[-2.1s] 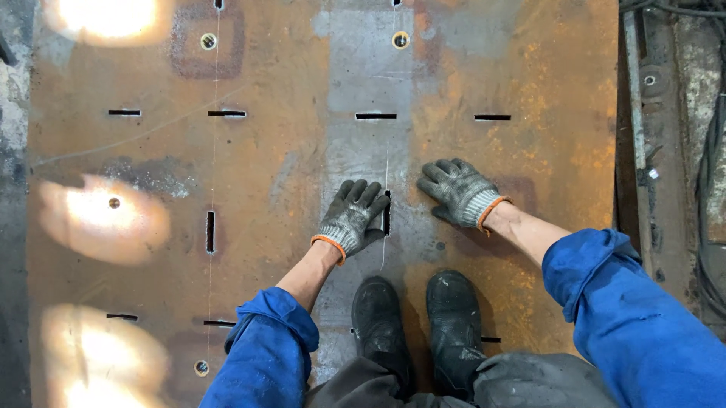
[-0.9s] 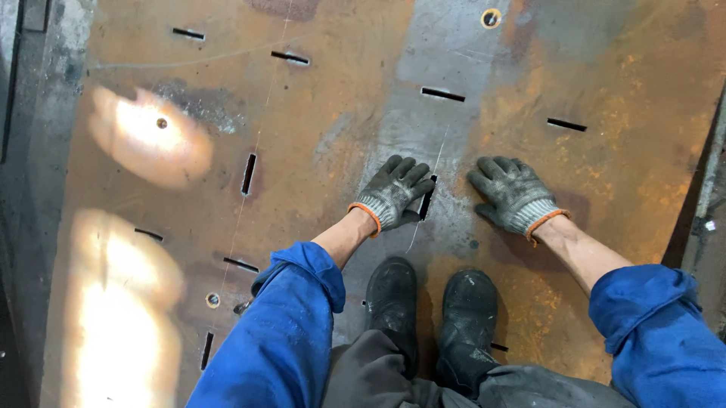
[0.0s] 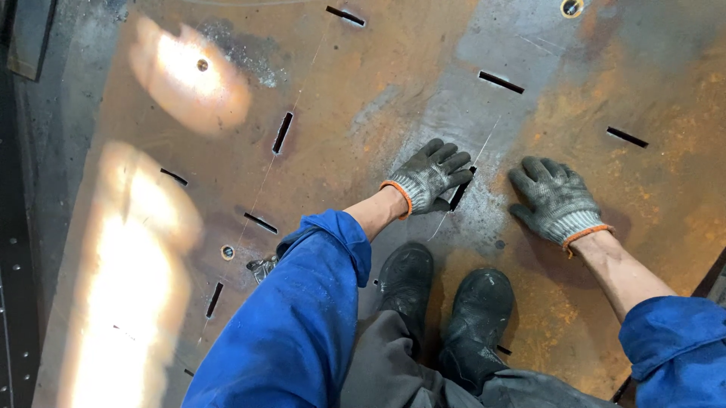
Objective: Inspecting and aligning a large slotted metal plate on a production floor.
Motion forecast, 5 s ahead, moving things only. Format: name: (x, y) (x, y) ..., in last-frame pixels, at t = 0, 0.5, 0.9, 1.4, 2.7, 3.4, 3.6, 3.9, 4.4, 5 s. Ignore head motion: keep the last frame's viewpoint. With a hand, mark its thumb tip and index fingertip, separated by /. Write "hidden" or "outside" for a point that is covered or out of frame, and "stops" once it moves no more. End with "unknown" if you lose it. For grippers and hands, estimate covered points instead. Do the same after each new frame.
right hand: (513, 209)/(514, 172) (519, 202)/(513, 172) (518, 202)/(513, 173) (517, 204)/(513, 174) (531, 208)/(526, 180) stops

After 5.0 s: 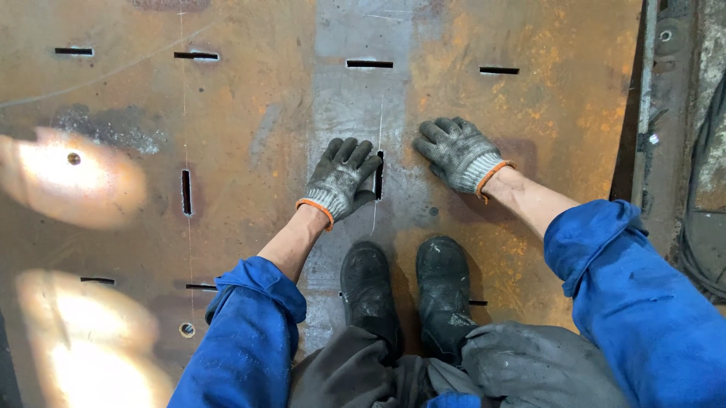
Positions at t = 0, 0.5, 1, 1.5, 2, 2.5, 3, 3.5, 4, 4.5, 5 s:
left hand: (369, 198)/(378, 159) (370, 194)/(380, 155) (377, 194)/(380, 156) (370, 196)/(379, 156) (365, 211)/(373, 169) stops

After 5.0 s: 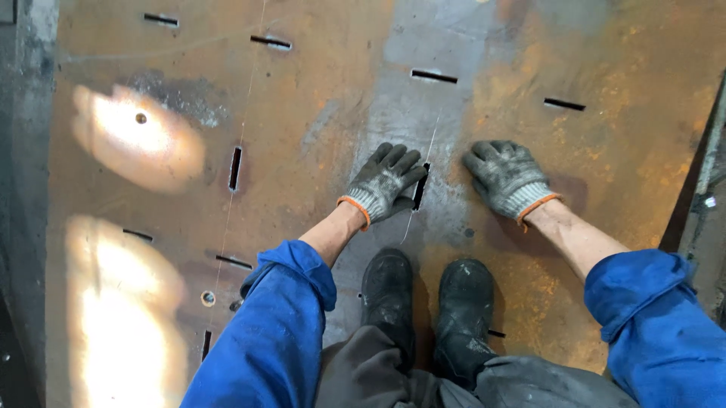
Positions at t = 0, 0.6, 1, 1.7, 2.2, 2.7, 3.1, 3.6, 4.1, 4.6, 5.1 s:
left hand: (407, 211)/(423, 172) (410, 196)/(430, 165) (407, 204)/(424, 169) (393, 181)/(391, 145) (381, 175)/(387, 146) (385, 178)/(392, 147) (381, 181)/(388, 149) (380, 179)/(385, 149) (383, 187)/(378, 153) (384, 214)/(376, 184) (386, 207)/(376, 189)
right hand: (476, 182)/(468, 160) (486, 161)/(478, 151) (478, 181)/(471, 164) (492, 181)/(496, 158) (486, 181)/(492, 163) (491, 181)/(494, 160) (486, 181)/(490, 161) (487, 182)/(491, 162) (473, 194)/(476, 160) (462, 201)/(476, 178) (466, 200)/(477, 180)

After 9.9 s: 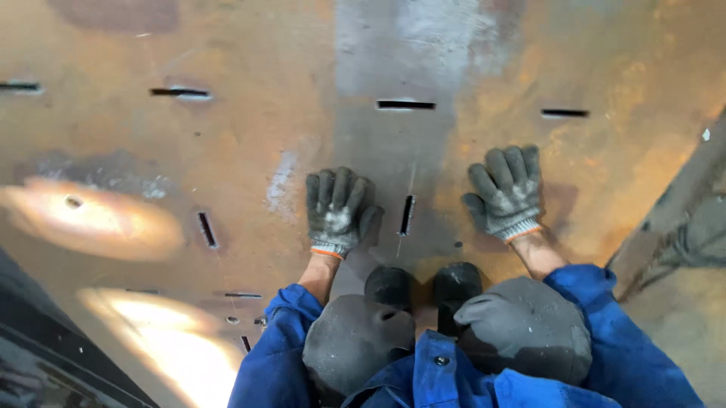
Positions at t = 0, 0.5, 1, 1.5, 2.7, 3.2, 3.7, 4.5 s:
left hand: (378, 209)/(365, 182) (374, 220)/(368, 193) (385, 231)/(378, 197) (264, 213)/(228, 212) (169, 183)/(137, 194) stops
right hand: (461, 199)/(473, 174) (464, 209)/(473, 186) (253, 95)/(223, 44) (237, 96)/(208, 40) (240, 78)/(208, 18) (243, 77)/(212, 19) (245, 77)/(217, 16) (247, 74)/(216, 12)

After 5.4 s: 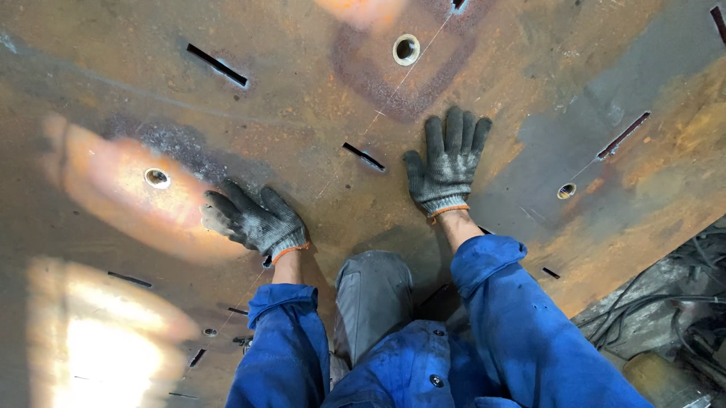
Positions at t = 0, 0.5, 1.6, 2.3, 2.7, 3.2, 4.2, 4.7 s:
left hand: (267, 189)/(225, 180) (266, 189)/(223, 182) (260, 161)/(216, 151) (256, 147)/(214, 136) (261, 145)/(222, 134) (260, 143)/(217, 131) (269, 140)/(225, 123) (270, 138)/(226, 122)
right hand: (408, 157)/(432, 119) (406, 154)/(428, 117) (402, 125)/(425, 89) (412, 115)/(425, 81) (426, 124)/(434, 86) (422, 117)/(431, 80) (449, 121)/(451, 79) (452, 122)/(454, 80)

